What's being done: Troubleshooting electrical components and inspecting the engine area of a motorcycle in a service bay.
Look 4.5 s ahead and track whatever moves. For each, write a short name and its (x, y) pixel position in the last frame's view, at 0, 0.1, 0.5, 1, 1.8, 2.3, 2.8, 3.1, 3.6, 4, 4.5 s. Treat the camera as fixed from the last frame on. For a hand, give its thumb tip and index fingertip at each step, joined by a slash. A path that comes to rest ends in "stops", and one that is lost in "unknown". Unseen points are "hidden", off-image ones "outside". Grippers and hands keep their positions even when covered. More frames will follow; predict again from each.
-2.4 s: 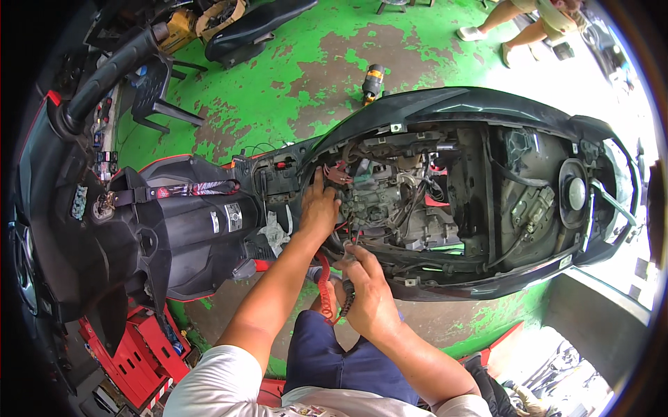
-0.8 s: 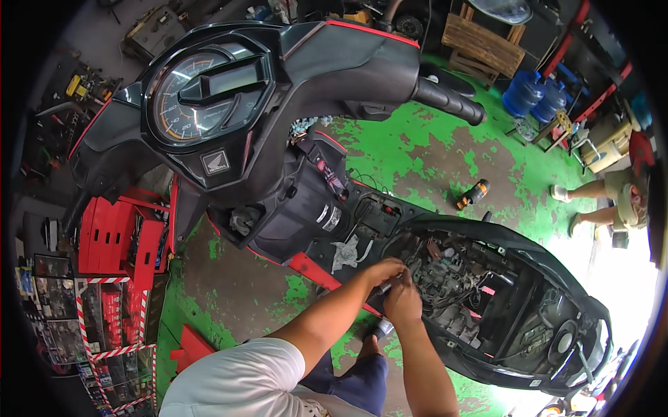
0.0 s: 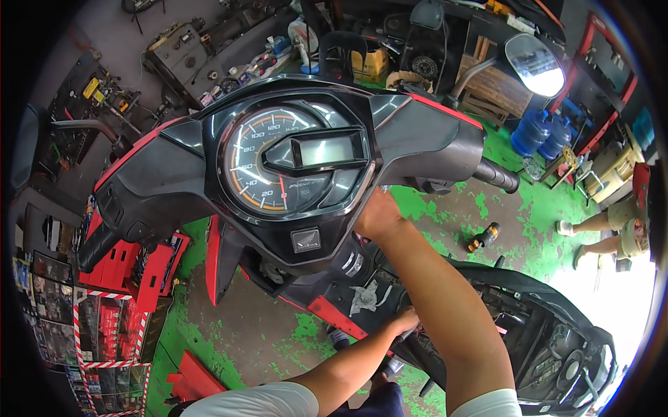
test light probe with red coiled cord: hidden hidden hidden (404, 327) (460, 327) (451, 323) stops
left hand: (427, 309)/(428, 316) (427, 308)/(429, 315) (429, 304)/(431, 312) (419, 313)/(421, 318) (414, 312)/(420, 312) stops
right hand: (341, 207)/(348, 201) (340, 207)/(344, 203) (355, 207)/(358, 200) (421, 329)/(425, 309) (453, 315)/(451, 313) (435, 316)/(432, 317) stops

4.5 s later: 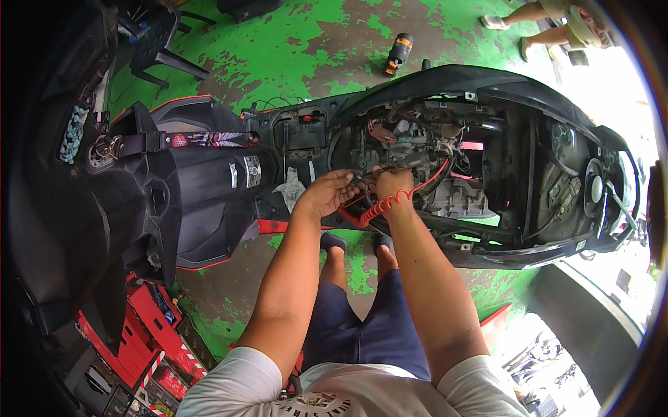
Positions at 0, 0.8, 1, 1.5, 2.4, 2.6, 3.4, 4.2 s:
test light probe with red coiled cord: (407, 163) (403, 159) (403, 157) (402, 156) (407, 160) (403, 167) (405, 156) (400, 143)
left hand: (349, 174)/(358, 173) (350, 175)/(358, 174) (350, 175)/(357, 174) (350, 175)/(356, 175) (350, 176)/(356, 174) (354, 179)/(360, 177) (369, 178)/(371, 174) (366, 180)/(362, 176)

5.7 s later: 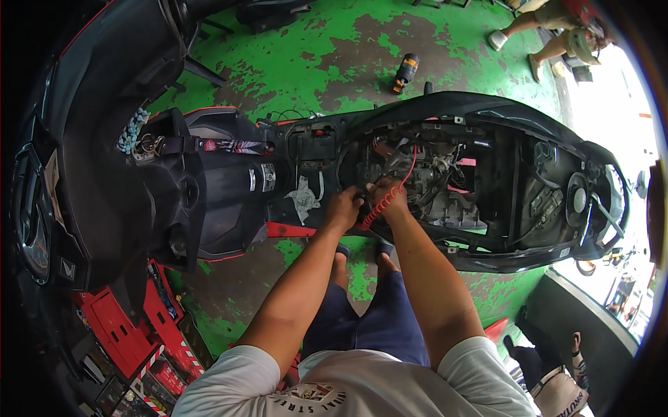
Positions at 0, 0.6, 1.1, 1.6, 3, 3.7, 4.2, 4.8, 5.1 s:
left hand: (361, 201)/(359, 192) (364, 202)/(361, 192) (364, 202)/(360, 194) (368, 200)/(365, 194) (366, 199)/(362, 193) (366, 195)/(362, 188) (365, 190)/(365, 186) stops
right hand: (369, 185)/(373, 189) (370, 185)/(372, 190) (372, 182)/(373, 187) (377, 186)/(380, 188) (372, 184)/(375, 186) (370, 182)/(376, 184) (371, 181)/(376, 184) (379, 166)/(381, 163) (386, 156)/(389, 155)

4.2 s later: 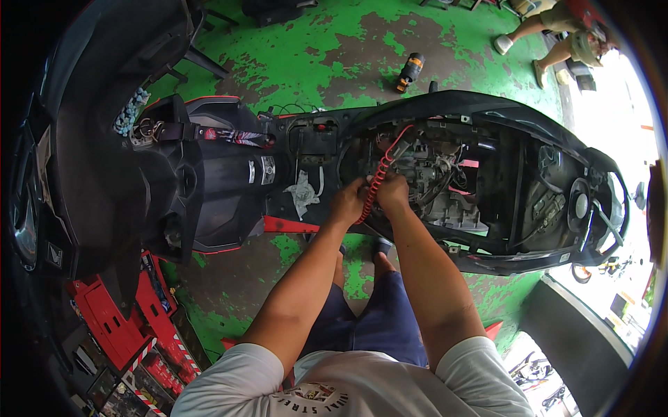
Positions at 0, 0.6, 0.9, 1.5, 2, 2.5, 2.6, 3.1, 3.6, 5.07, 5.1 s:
test light probe with red coiled cord: (398, 153) (400, 153) (399, 153) (404, 163) (406, 160) (404, 166) (405, 168) (416, 188) (417, 194) (435, 224) (434, 224)
left hand: (366, 187)/(366, 183) (368, 185)/(366, 182) (367, 185)/(366, 182) (371, 186)/(370, 182) (372, 185)/(372, 181) (369, 194)/(369, 186) (368, 197)/(368, 186) (362, 195)/(366, 182) (354, 178)/(354, 160) (375, 181)/(376, 163) (374, 182)/(376, 162)
right hand: (372, 178)/(377, 182) (381, 163)/(383, 160) (389, 153)/(392, 153) (402, 148)/(407, 142) (415, 153)/(420, 154) (418, 168)/(413, 153) (419, 172)/(414, 157) (429, 192)/(422, 182) (436, 203)/(426, 184) (445, 254)/(436, 229) (445, 254)/(435, 229)

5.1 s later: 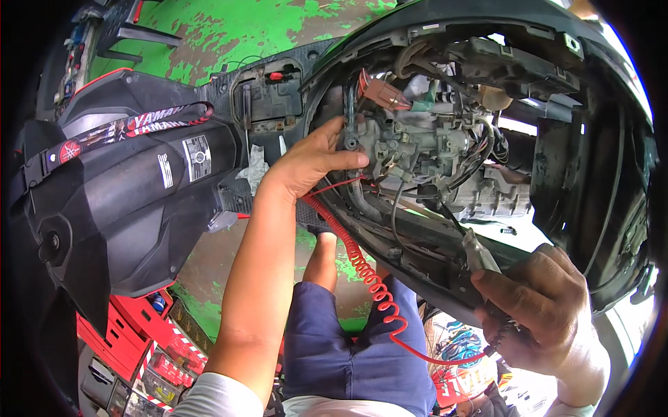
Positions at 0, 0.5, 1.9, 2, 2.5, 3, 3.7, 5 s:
test light probe with red coiled cord: (481, 262) (474, 257) (490, 270) (489, 271) (484, 277) (486, 278) (486, 275) (491, 268)
left hand: (365, 159)/(366, 122) (373, 163)/(365, 119) (371, 135)/(380, 118) (371, 127)/(382, 115) (374, 116)/(388, 107) (377, 114)/(386, 104) (378, 114)/(384, 103) (374, 128)/(382, 110)
right hand: (493, 319)/(486, 282) (490, 315)/(479, 277) (499, 327)/(497, 296) (498, 328)/(496, 297) (491, 326)/(488, 302) (490, 325)/(489, 304) (493, 326)/(492, 304) (493, 320)/(496, 297)

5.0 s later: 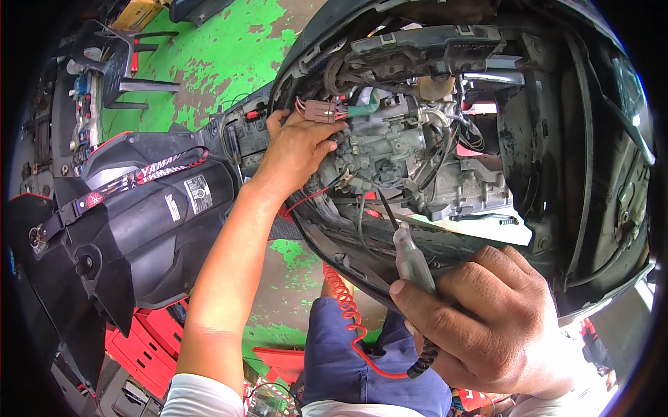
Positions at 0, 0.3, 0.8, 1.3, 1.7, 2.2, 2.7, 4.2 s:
test light probe with red coiled cord: (413, 265) (414, 264) (414, 263) (412, 265) (412, 264) (407, 270) (406, 272) (275, 312)
left hand: (332, 147)/(337, 128) (322, 144)/(334, 129) (319, 137)/(327, 126) (330, 131)/(338, 122) (336, 134)/(337, 129) (336, 140)/(340, 134) (336, 140)/(335, 130) outside/(146, 409)
right hand: (432, 320)/(411, 295) (432, 317)/(412, 292) (432, 320)/(412, 294) (430, 321)/(408, 293) (432, 324)/(405, 292) (435, 336)/(404, 304) (437, 330)/(406, 307) (296, 328)/(289, 293)

